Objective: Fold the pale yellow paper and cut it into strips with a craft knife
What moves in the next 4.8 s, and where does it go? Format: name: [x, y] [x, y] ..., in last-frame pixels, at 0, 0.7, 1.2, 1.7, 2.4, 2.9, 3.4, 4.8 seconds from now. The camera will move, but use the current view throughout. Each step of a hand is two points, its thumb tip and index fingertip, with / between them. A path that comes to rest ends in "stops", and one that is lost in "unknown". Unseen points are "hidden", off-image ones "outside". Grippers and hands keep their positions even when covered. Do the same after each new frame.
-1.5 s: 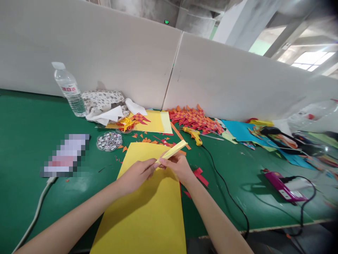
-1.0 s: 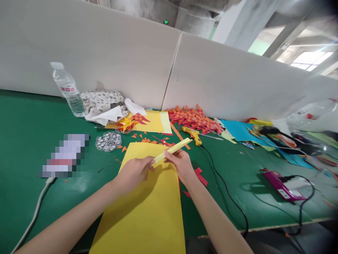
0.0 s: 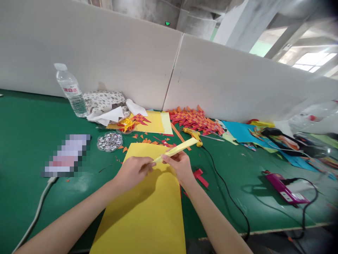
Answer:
folded pale yellow paper: [171, 152] [171, 155] [162, 159] [162, 159] [153, 155] [152, 161] [153, 164] hidden
left hand: [154, 164]/[151, 172] [158, 167]/[154, 176] [157, 164]/[155, 177] [157, 164]/[153, 174] [140, 158]/[143, 157] [142, 161]/[146, 162] [149, 166]/[147, 164] [141, 149]/[140, 150]
right hand: [162, 157]/[166, 152] [166, 156]/[167, 154] [162, 159]/[162, 152] [164, 156]/[163, 152] [171, 153]/[179, 138] [161, 162]/[157, 164] [157, 168]/[160, 169] unknown

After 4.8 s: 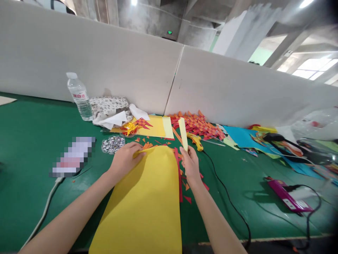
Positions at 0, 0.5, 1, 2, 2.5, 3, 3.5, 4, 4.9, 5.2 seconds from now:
folded pale yellow paper: hidden hidden [184, 139] [150, 158] [152, 158] [152, 157] [157, 160] [159, 160] [171, 161] [174, 158]
large bright yellow paper sheet: [144, 196] [136, 158] [129, 129] stops

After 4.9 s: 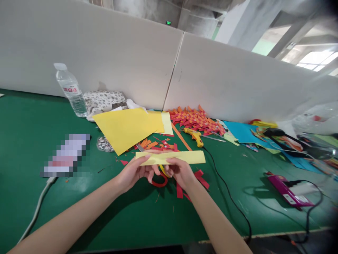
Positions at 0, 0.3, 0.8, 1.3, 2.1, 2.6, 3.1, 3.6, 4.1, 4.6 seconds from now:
folded pale yellow paper: [170, 158] [174, 155] [172, 157] [176, 158] [176, 157] [177, 155] [177, 155] [177, 151] [174, 156] [170, 154]
left hand: [152, 155]/[160, 157] [153, 154]/[155, 155] [153, 153]/[154, 155] [157, 158]/[158, 160] [158, 169]/[161, 157] [155, 162]/[160, 157] [158, 164]/[161, 159] [154, 159]/[157, 155] [154, 162]/[156, 160] [153, 162]/[156, 163]
right hand: [166, 159]/[167, 166] [170, 152]/[166, 154] [167, 153]/[163, 152] [165, 158]/[160, 156] [169, 160]/[160, 157] [162, 157]/[159, 157] [164, 155]/[162, 160] [168, 154]/[169, 152] [159, 160]/[162, 158] [166, 155]/[168, 152]

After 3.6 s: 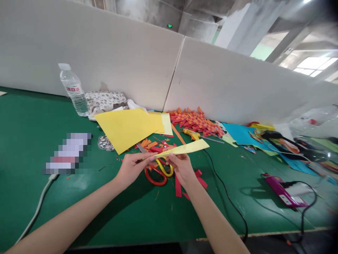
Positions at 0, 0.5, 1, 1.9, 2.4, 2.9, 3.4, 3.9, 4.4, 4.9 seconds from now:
folded pale yellow paper: [176, 150] [174, 156] [170, 153] [162, 156] [154, 161] [154, 161] [152, 161] [143, 163] [143, 165] [144, 160]
left hand: [155, 158]/[157, 154] [154, 161]/[156, 160] [154, 161]/[156, 163] [153, 162]/[150, 164] [155, 162]/[151, 165] [155, 161]/[152, 167] [155, 161]/[150, 167] [152, 161]/[149, 164] [153, 163]/[148, 167] [149, 160]/[153, 156]
right hand: [168, 153]/[169, 151] [160, 159]/[162, 157] [166, 155]/[168, 152] [168, 156]/[170, 153] [157, 162]/[158, 158] [157, 162]/[158, 157] [163, 156]/[164, 156] [165, 154]/[166, 154] [157, 161]/[163, 160] [163, 159]/[165, 151]

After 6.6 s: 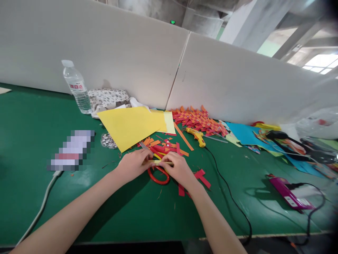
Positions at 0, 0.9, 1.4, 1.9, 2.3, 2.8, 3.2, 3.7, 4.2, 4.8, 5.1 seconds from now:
folded pale yellow paper: [150, 162] [149, 164] [149, 163] [148, 161] [148, 160] [146, 155] [142, 155] [144, 155] [157, 154] [174, 148] [182, 151]
left hand: [154, 162]/[151, 159] [155, 169]/[150, 163] [154, 164]/[152, 165] [149, 160]/[152, 162] [154, 161]/[154, 160] [153, 155]/[153, 156] [153, 156]/[154, 157] [155, 156]/[156, 155] [153, 154]/[153, 155] [151, 153]/[153, 155] [157, 159]/[159, 161]
right hand: [159, 162]/[162, 164] [159, 168]/[162, 169] [161, 163]/[160, 165] [160, 162]/[158, 156] [160, 161]/[158, 164] [163, 157]/[163, 158] [162, 157]/[163, 153] [168, 154]/[169, 146] [172, 151]/[179, 140] [179, 146]/[181, 144] [168, 153]/[170, 151]

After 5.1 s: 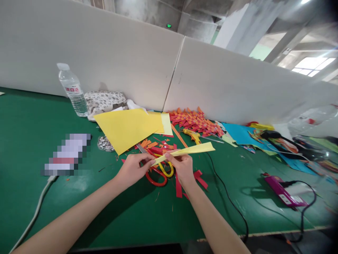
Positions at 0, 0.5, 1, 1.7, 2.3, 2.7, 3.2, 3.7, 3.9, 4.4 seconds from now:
folded pale yellow paper: [178, 152] [177, 157] [168, 159] [152, 174] [152, 174] [151, 176] [167, 161] [183, 156] [190, 168] [190, 162]
left hand: [154, 160]/[156, 163] [155, 162]/[152, 167] [160, 171]/[155, 178] [161, 167]/[159, 176] [162, 172]/[157, 181] [163, 172]/[159, 181] [158, 165]/[156, 173] [155, 156]/[154, 165] [158, 163]/[157, 171] [157, 160]/[154, 170]
right hand: [165, 155]/[167, 153] [156, 161]/[158, 157] [169, 152]/[170, 168] [157, 161]/[162, 176] [169, 153]/[175, 174] [180, 148]/[181, 167] [170, 152]/[171, 170] [170, 152]/[172, 167] [154, 164]/[157, 174] [166, 157]/[170, 175]

